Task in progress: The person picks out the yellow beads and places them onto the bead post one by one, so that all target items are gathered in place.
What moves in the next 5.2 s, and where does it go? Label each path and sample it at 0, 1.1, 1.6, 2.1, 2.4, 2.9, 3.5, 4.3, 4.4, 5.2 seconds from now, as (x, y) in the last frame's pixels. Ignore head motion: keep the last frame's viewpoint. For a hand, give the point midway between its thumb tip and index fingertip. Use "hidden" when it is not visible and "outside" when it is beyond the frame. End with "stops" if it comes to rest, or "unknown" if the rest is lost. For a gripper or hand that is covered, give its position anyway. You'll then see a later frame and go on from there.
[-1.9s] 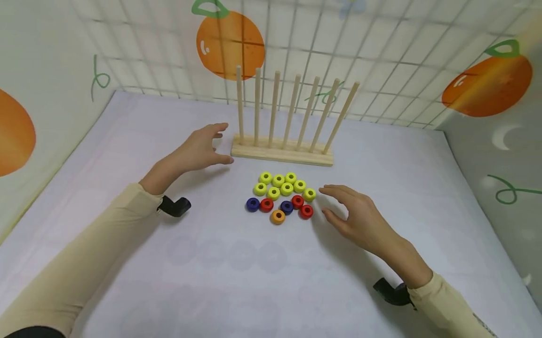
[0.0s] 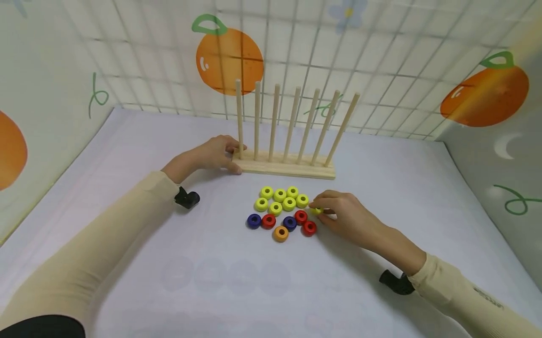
yellow bead: (318, 210) (326, 166) (311, 145) (291, 124) (278, 109) (263, 96) (255, 81) (255, 80) (256, 84) (256, 159)
right hand: (311, 212) (321, 169) (307, 146) (286, 123) (271, 107) (257, 93) (249, 78) (251, 78) (252, 81) (278, 128)

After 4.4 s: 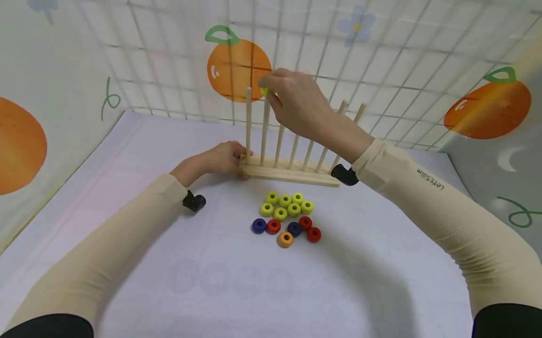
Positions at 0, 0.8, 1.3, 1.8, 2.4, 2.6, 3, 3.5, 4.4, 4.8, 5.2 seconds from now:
yellow bead: (264, 91) (262, 165) stops
yellow bead: (307, 207) (307, 207) (307, 207) (307, 207) (309, 209) (311, 206) (313, 201) (314, 198) (311, 168) (307, 159) (302, 149)
right hand: (263, 89) (287, 135) (300, 186) (306, 210) (305, 211) (306, 209) (308, 203) (309, 200) (308, 171) (302, 161) (297, 151)

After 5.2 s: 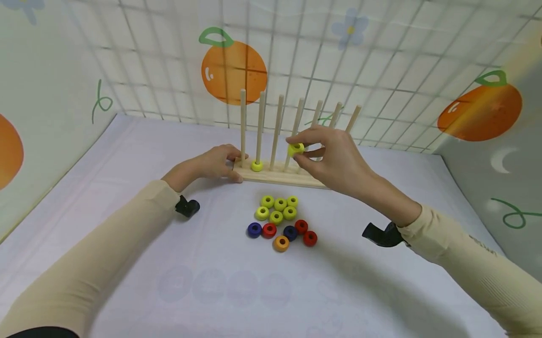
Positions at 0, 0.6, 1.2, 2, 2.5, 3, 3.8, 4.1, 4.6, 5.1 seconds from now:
yellow bead: (296, 149) (285, 135) (274, 118) (268, 90) (262, 89) (258, 160) stops
right hand: (290, 151) (280, 136) (268, 118) (261, 91) (255, 89) (257, 94) (281, 164) (288, 187) (291, 203) (290, 204)

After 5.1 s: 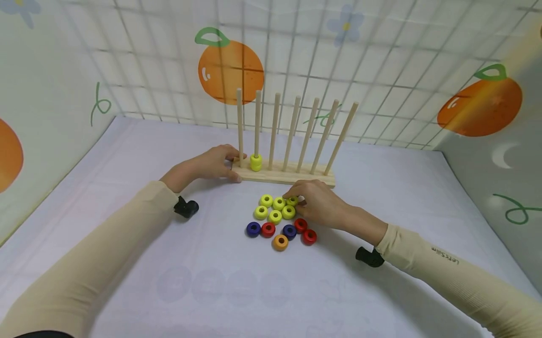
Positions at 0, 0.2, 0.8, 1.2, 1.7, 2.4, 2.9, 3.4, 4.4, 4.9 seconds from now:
yellow bead: (291, 201) (291, 201) (294, 197) (296, 192) (298, 182) (301, 167) (303, 156) (300, 150) (274, 138) (262, 128)
right hand: (288, 203) (288, 203) (291, 198) (292, 193) (294, 182) (299, 165) (300, 157) (296, 150) (270, 138) (261, 126)

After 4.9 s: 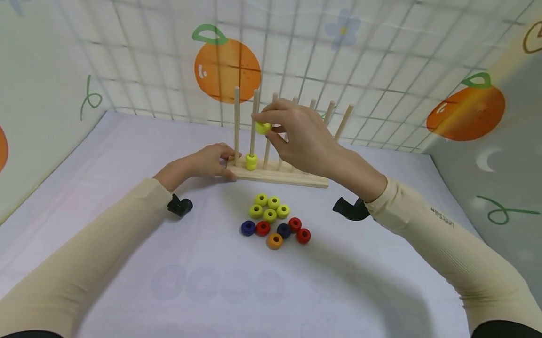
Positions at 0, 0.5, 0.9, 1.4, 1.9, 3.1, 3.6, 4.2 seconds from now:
yellow bead: (263, 127) (258, 107) (261, 91) (257, 88) (260, 151) stops
right hand: (259, 125) (252, 105) (253, 88) (252, 86) (252, 92) (258, 200) stops

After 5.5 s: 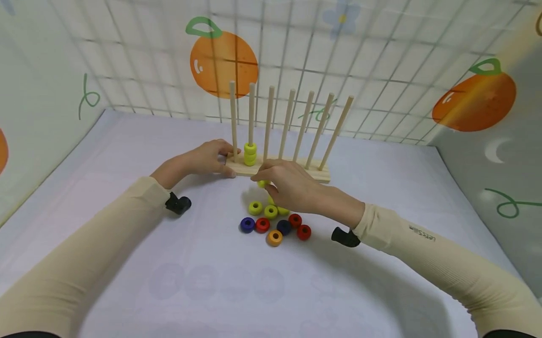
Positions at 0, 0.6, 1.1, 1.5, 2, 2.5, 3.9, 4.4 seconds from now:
yellow bead: (263, 184) (262, 177) (260, 160) (262, 151) (262, 141) (263, 122) (246, 88) (247, 83)
right hand: (257, 184) (257, 176) (257, 161) (258, 152) (258, 141) (257, 122) (244, 84) (244, 80)

